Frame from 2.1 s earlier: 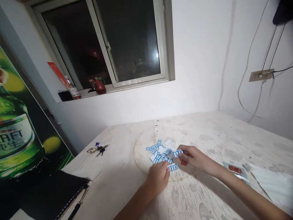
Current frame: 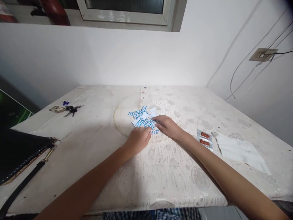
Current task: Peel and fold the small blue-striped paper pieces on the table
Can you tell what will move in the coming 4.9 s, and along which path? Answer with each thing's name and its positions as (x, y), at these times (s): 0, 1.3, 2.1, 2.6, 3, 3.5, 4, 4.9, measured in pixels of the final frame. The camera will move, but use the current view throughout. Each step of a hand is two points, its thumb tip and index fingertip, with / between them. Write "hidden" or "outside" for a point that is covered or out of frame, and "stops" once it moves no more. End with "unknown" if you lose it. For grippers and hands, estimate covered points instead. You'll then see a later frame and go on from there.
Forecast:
small blue-striped paper piece: (154, 121) (159, 124) (154, 129) (154, 130) (154, 131) hidden hidden hidden
small blue-striped paper piece: hidden hidden hidden hidden hidden (157, 125) (157, 124) (154, 131)
left hand: (151, 132)/(150, 133) (150, 133)/(150, 134) (150, 132)/(150, 133) (152, 133)/(150, 134) (150, 130)/(149, 138) (151, 129)/(147, 138) (151, 130)/(151, 133) (148, 132)/(152, 132)
right hand: (157, 124)/(151, 120) (161, 122)/(159, 124) (158, 131)/(156, 129) (157, 133)/(150, 128) (157, 135)/(150, 130) (160, 124)/(157, 120) (160, 127)/(155, 123) (162, 133)/(157, 134)

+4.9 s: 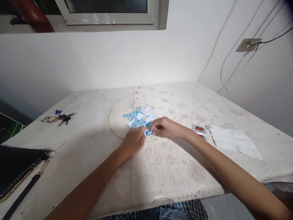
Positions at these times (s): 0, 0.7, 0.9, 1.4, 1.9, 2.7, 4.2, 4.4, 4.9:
small blue-striped paper piece: hidden hidden hidden hidden hidden hidden hidden (153, 120) (158, 124)
right hand: (156, 132)/(152, 134) (153, 125)/(150, 121) (154, 123)/(151, 116) (155, 125)/(144, 119) (156, 127)/(148, 123) (156, 130)/(152, 127) (154, 132)/(154, 133) (158, 126)/(154, 125) (163, 127)/(153, 123)

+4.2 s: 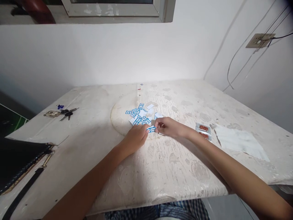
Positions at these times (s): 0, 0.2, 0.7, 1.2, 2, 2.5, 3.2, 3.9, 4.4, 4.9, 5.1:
small blue-striped paper piece: hidden (156, 117) (161, 122) (153, 126) (149, 130) (150, 129) hidden hidden hidden hidden hidden
small blue-striped paper piece: hidden hidden hidden hidden (159, 115) (159, 115) (159, 115) (159, 117) (155, 126) (154, 127) (151, 130)
right hand: (157, 130)/(157, 130) (161, 123)/(158, 122) (166, 125)/(156, 120) (160, 131)/(155, 132) (154, 130)/(150, 131) (154, 131)/(150, 129) (158, 118)/(156, 112) (159, 118)/(157, 112) (157, 126)/(155, 128) (157, 130)/(151, 127) (158, 131)/(154, 131)

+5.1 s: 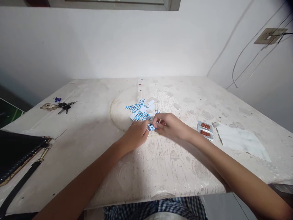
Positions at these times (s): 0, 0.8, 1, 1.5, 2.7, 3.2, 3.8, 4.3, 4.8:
small blue-striped paper piece: (157, 112) (157, 112) (158, 112) (159, 112) (165, 126) (165, 117) (161, 108) (151, 124) (150, 124)
right hand: (159, 127)/(155, 127) (153, 122)/(155, 120) (158, 114)/(159, 109) (156, 116)/(154, 109) (169, 132)/(153, 123) (166, 119)/(160, 122) (162, 106)/(159, 107) (155, 123)/(156, 124) (151, 125)/(155, 126)

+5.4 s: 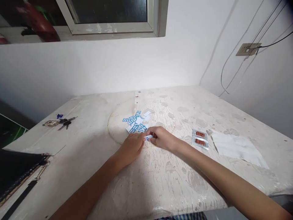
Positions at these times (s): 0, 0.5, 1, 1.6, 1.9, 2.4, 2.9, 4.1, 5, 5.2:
white-backed paper piece: (147, 114) (147, 114) (146, 115) (149, 117) (146, 120) (145, 121) (150, 134) (147, 137) (145, 139) (145, 140)
right hand: (151, 139)/(146, 138) (156, 120)/(153, 119) (148, 119)/(143, 115) (152, 117)/(150, 118) (150, 119)/(147, 120) (149, 121)/(148, 120) (153, 131)/(152, 130) (154, 137)/(148, 139) (152, 139)/(142, 140) (150, 138)/(144, 139)

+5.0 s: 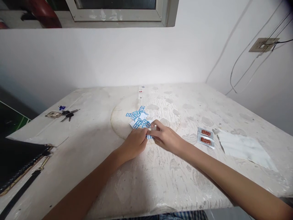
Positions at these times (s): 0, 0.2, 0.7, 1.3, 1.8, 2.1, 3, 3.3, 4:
white-backed paper piece: (143, 116) (143, 116) (143, 116) (143, 116) (142, 116) (143, 115) (161, 122) (165, 119) (161, 130)
left hand: (144, 136)/(147, 139) (144, 137)/(146, 140) (147, 135)/(147, 138) (150, 136)/(148, 139) stops
right hand: (156, 135)/(146, 136) (154, 134)/(148, 134) (156, 135)/(151, 133) (157, 126)/(155, 123) (144, 120)/(137, 114) (145, 119)/(139, 114) (159, 118)/(161, 120) (165, 115)/(166, 117) (160, 128)/(161, 128)

